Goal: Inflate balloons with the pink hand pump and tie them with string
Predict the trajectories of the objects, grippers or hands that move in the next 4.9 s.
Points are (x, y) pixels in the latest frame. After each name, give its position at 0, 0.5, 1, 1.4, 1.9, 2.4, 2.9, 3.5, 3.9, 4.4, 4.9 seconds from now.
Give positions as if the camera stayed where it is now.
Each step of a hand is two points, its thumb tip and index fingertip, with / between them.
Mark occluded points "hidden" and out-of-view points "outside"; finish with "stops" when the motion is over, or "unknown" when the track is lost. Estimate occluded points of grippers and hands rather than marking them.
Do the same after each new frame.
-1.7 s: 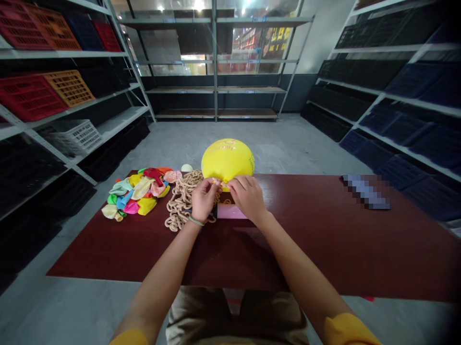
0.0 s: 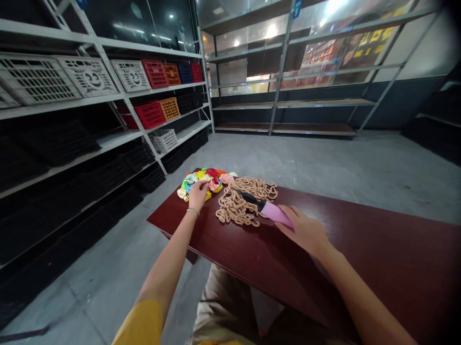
pink hand pump: (273, 213) (271, 210) (273, 208) (281, 204) (277, 207) (279, 207) (279, 206) (280, 206) (277, 207) (269, 209) (273, 211)
red balloon: (213, 174) (212, 173) (221, 172) (242, 173) (241, 176) (242, 177) (241, 177) (243, 178) (242, 178) (219, 181) (202, 166)
left hand: (208, 185)/(211, 183) (221, 178)/(217, 183) (220, 165)/(222, 170) (240, 172)/(244, 173) (237, 173)/(244, 174) (246, 177)/(248, 177) (248, 177)/(250, 178) (255, 180)/(258, 181) (245, 176)/(258, 176) (227, 175)/(233, 181) (218, 170)/(221, 172)
right hand: (279, 221)/(279, 207) (275, 219)/(277, 205) (277, 216)/(279, 202) (284, 213)/(289, 200) (281, 216)/(285, 202) (283, 215)/(287, 202) (283, 215)/(288, 202) (284, 215)/(289, 202) (280, 214)/(285, 202) (277, 220)/(277, 204) (279, 221)/(283, 207)

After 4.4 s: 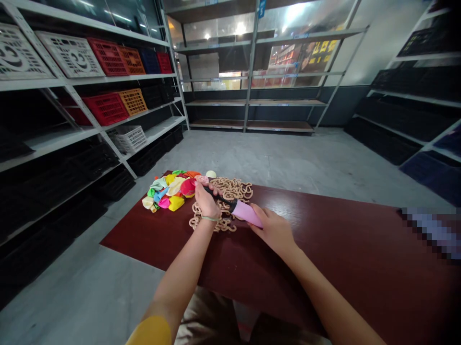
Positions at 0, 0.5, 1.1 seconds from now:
red balloon: (189, 187) (167, 172) (175, 172)
left hand: (197, 179)/(206, 185) (186, 175)/(191, 176) (193, 176)/(199, 183)

